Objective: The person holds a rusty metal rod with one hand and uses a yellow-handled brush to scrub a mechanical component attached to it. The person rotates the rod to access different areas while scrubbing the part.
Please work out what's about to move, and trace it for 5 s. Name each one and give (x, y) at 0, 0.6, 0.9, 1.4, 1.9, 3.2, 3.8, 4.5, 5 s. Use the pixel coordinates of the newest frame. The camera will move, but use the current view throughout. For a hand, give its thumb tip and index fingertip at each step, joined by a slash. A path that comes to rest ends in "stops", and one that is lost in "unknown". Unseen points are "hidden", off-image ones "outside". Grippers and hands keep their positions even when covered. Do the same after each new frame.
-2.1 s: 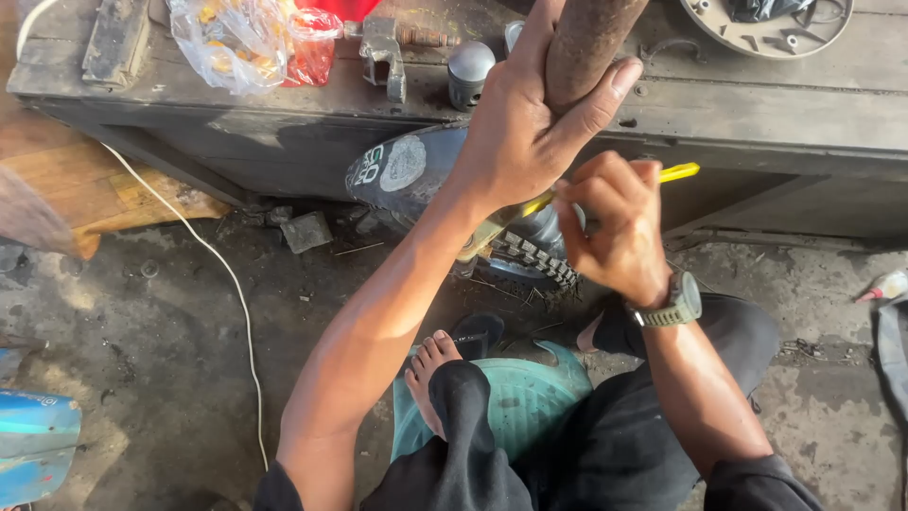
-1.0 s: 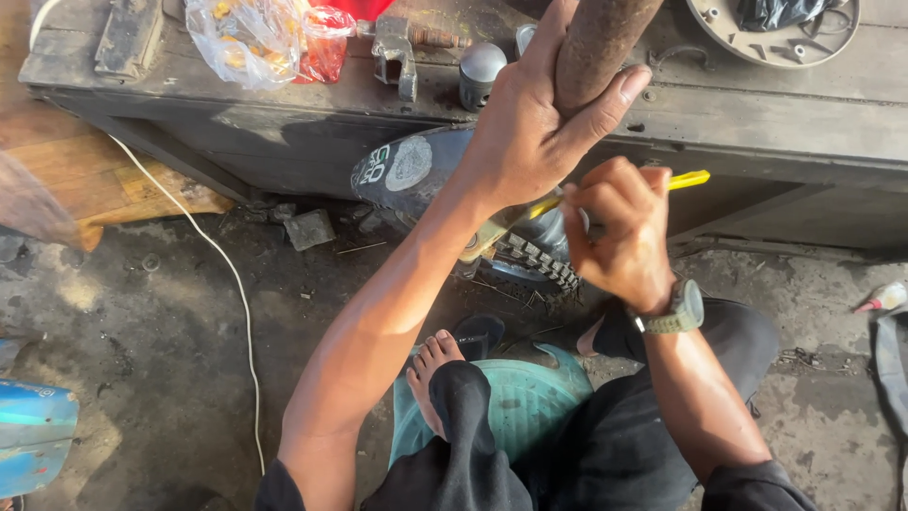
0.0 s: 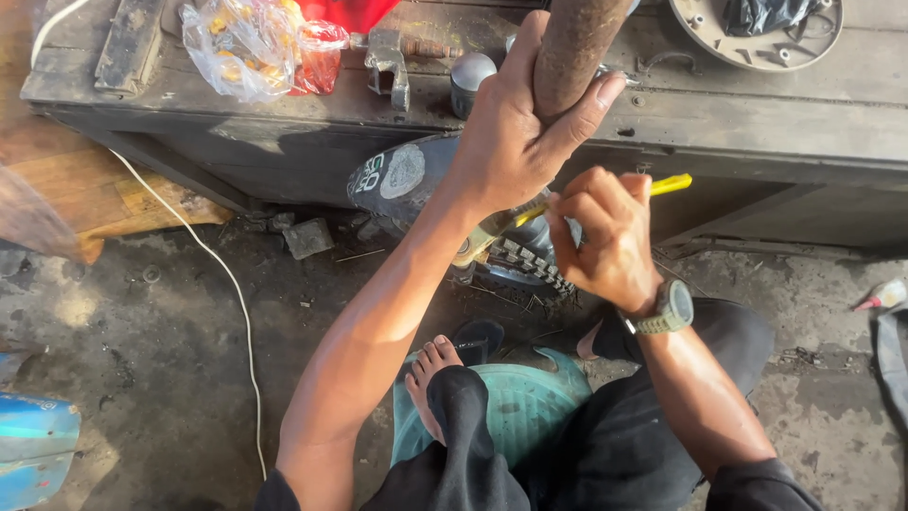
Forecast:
rusty metal rod with motorcycle fork assembly: (570, 71) (572, 73) (571, 74) (565, 76) (564, 76) (555, 75) (544, 72) (541, 73) (536, 74)
left hand: (610, 89)/(571, 81) (609, 95)/(564, 87) (610, 99)/(561, 88) (602, 100)/(554, 92) (604, 101)/(564, 87) (602, 101)/(562, 82) (598, 97)/(558, 84) (591, 99)/(556, 85) (584, 101)/(549, 89)
right hand: (556, 203)/(558, 218) (571, 195)/(571, 201) (569, 196)/(572, 209) (558, 198)/(565, 215) (555, 206)/(557, 223) (566, 192)/(570, 209) (553, 202)/(556, 219) stops

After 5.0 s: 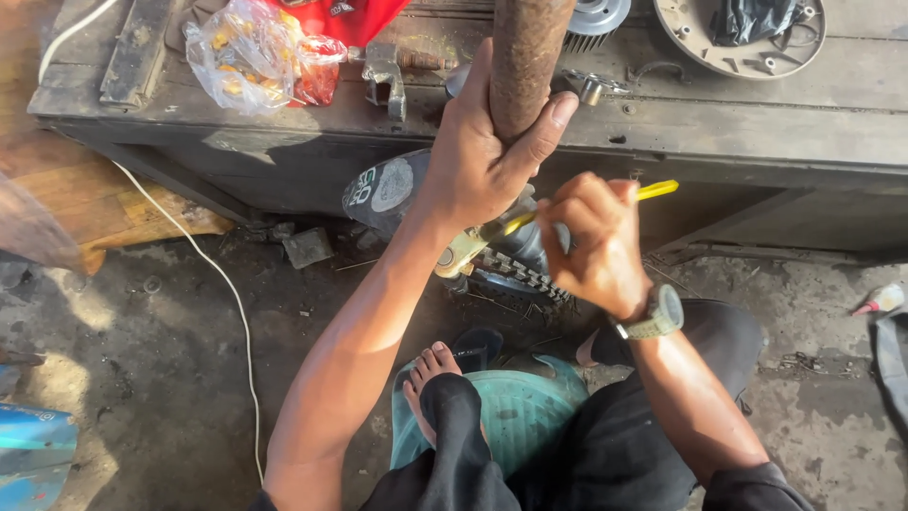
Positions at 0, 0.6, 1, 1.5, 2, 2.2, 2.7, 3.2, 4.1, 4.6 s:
rusty metal rod with motorcycle fork assembly: (522, 82) (510, 82) (496, 78) (470, 76) (460, 75) (458, 73) (454, 71) (437, 75) (360, 67) (380, 85)
yellow-handled brush: (587, 206) (583, 202) (575, 203) (560, 201) (559, 201) (567, 195) (566, 197) (558, 199) (582, 176) (545, 185)
left hand: (568, 107)/(536, 97) (563, 104)/(531, 92) (548, 101)/(521, 84) (523, 99)/(500, 56) (516, 99)/(497, 91) (515, 96)/(491, 97) (509, 95)/(488, 87) (502, 99)/(483, 97) (487, 114)/(462, 96) (480, 103)/(443, 77)
right hand: (544, 209)/(547, 226) (539, 208)/(543, 223) (528, 207)/(534, 229) (515, 205)/(521, 227) (513, 207)/(519, 227) (529, 209)/(523, 219) (522, 203)/(531, 225) (514, 210)/(525, 231) (569, 176)/(573, 174) (550, 197)/(544, 183)

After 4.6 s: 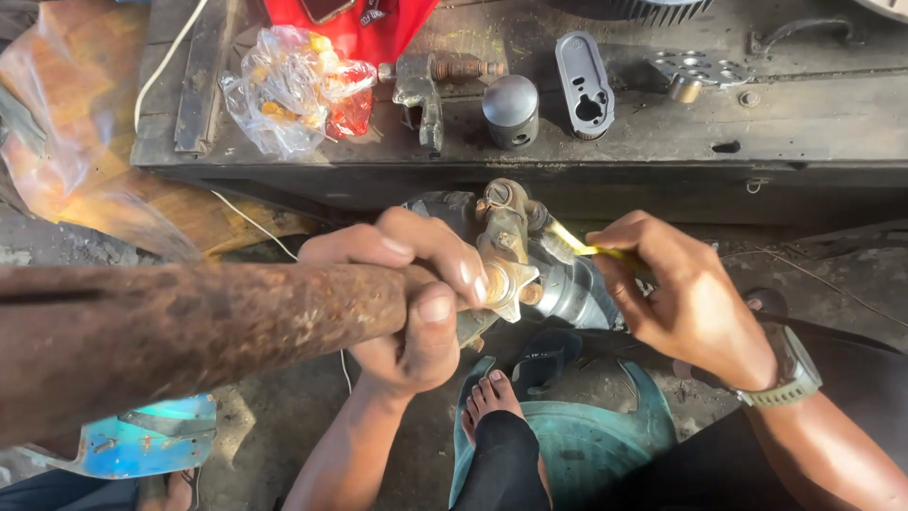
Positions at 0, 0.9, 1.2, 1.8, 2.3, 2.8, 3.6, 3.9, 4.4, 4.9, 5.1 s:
rusty metal rod with motorcycle fork assembly: (284, 312) (253, 363) (257, 246) (300, 196) (143, 309) (125, 412) outside outside outside outside outside
yellow-handled brush: (602, 251) (548, 279) (530, 258) (552, 241) (615, 283) (609, 299) (608, 337) (610, 333) (495, 408) (467, 388) (459, 381)
left hand: (437, 293)/(390, 252) (401, 299)/(394, 301) (439, 270)/(437, 260) (353, 237)/(340, 207) (268, 270)/(322, 317) (239, 330)/(288, 360) outside outside outside outside/(248, 482) outside/(231, 508)
right hand: (609, 265)/(599, 252) (554, 293)/(545, 289) (537, 260)/(542, 272) (555, 247)/(561, 249) (613, 290)/(619, 285) (598, 305)/(614, 296) (601, 350)/(614, 336) (614, 348)/(611, 326) (499, 416)/(502, 418) (475, 401)/(482, 396) (463, 395)/(471, 390)

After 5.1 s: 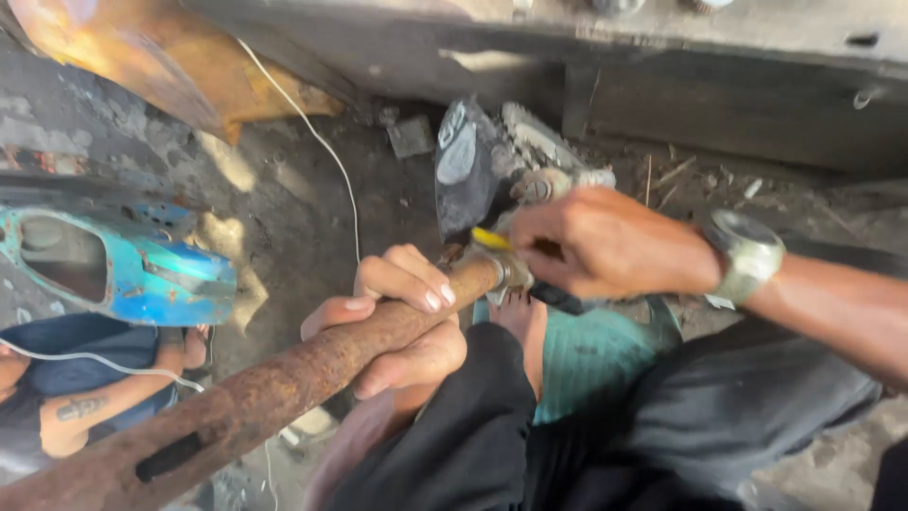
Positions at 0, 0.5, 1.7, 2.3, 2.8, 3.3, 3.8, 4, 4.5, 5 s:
rusty metal rod with motorcycle fork assembly: (319, 366) (294, 363) (297, 380) (293, 386) (296, 393) (296, 390) (293, 384) (296, 388) (301, 380) (291, 373)
yellow-handled brush: (522, 247) (529, 263) (505, 267) (510, 268) (523, 280) (506, 270) (502, 273) (522, 281) (500, 274) (498, 262)
left hand: (335, 382)/(327, 304) (313, 381)/(310, 301) (319, 396)/(326, 319) (321, 407)/(331, 330) (325, 415)/(334, 338) (324, 422)/(336, 341) (314, 406)/(330, 329) (314, 423)/(332, 344) stops
right hand: (525, 261)/(533, 258) (520, 270)/(530, 269) (488, 274)/(500, 277) (481, 270)/(495, 275) (505, 283)/(522, 290) (482, 275)/(507, 298) (488, 282)/(502, 289) (505, 284)/(519, 291) (518, 296)/(532, 301) (501, 294)/(520, 299)

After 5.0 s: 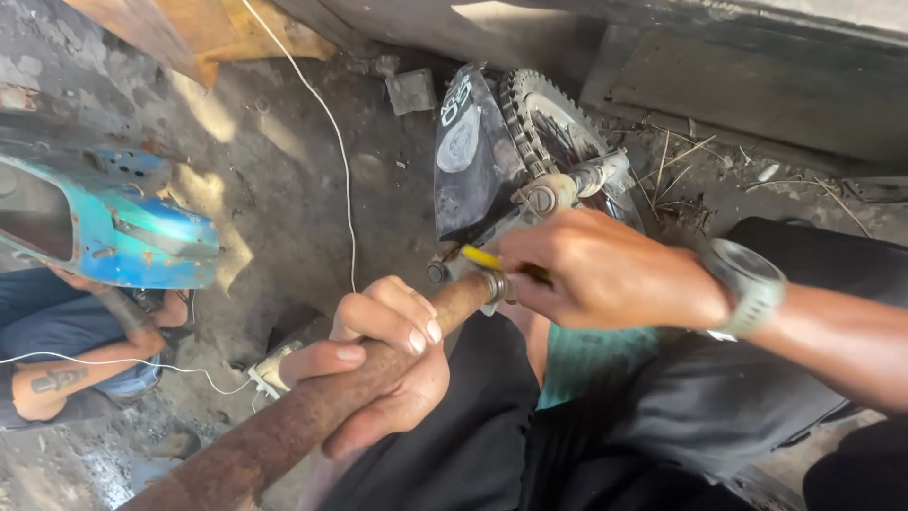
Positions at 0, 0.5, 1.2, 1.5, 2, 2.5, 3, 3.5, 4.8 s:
rusty metal rod with motorcycle fork assembly: (305, 413) (308, 432) (302, 424) (301, 435) (313, 445) (290, 436) (307, 431) (309, 440) (312, 436)
yellow-handled brush: (528, 271) (558, 296) (538, 272) (535, 283) (538, 294) (518, 279) (549, 293) (535, 278) (534, 260)
left hand: (338, 468)/(357, 377) (333, 469)/(354, 379) (344, 471)/(361, 384) (345, 483)/(363, 394) (349, 479)/(366, 387) (338, 479)/(357, 389) (336, 460)/(362, 374) (338, 477)/(363, 385) (332, 476)/(363, 385)
right hand: (529, 307)/(551, 314) (543, 311)/(567, 321) (529, 309)/(559, 320) (521, 316)/(542, 325) (522, 300)/(543, 311) (517, 313)/(535, 324) (512, 284)/(537, 295) (488, 280)/(522, 289) (481, 273)/(519, 276)

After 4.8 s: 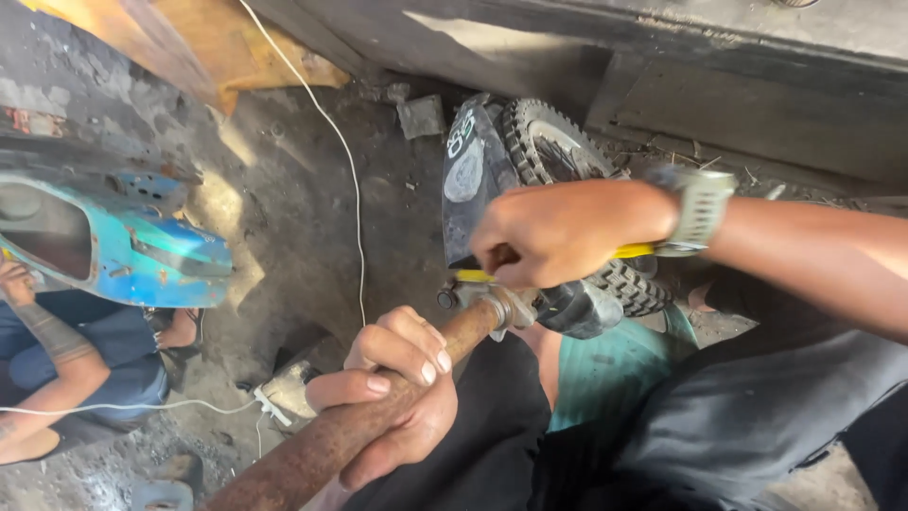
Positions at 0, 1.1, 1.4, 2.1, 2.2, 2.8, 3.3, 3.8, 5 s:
rusty metal rod with motorcycle fork assembly: (331, 437) (309, 437) (308, 439) (304, 440) (307, 435) (304, 433) (298, 440) (295, 435) (291, 427)
yellow-handled brush: (546, 265) (536, 296) (535, 298) (525, 289) (551, 306) (553, 304) (525, 290) (543, 308) (530, 294)
left hand: (350, 478)/(380, 387) (343, 463)/(373, 377) (343, 467)/(369, 382) (335, 475)/(365, 393) (330, 469)/(360, 389) (323, 464)/(356, 381) (344, 460)/(371, 373) (336, 451)/(361, 366) (334, 462)/(366, 376)
right hand: (493, 279)/(531, 281) (512, 304)/(536, 316) (516, 312)/(533, 324) (506, 292)/(518, 306) (531, 309)/(544, 324) (533, 306)/(548, 321) (513, 295)/(527, 309) (525, 314)/(542, 329) (513, 315)/(530, 328)

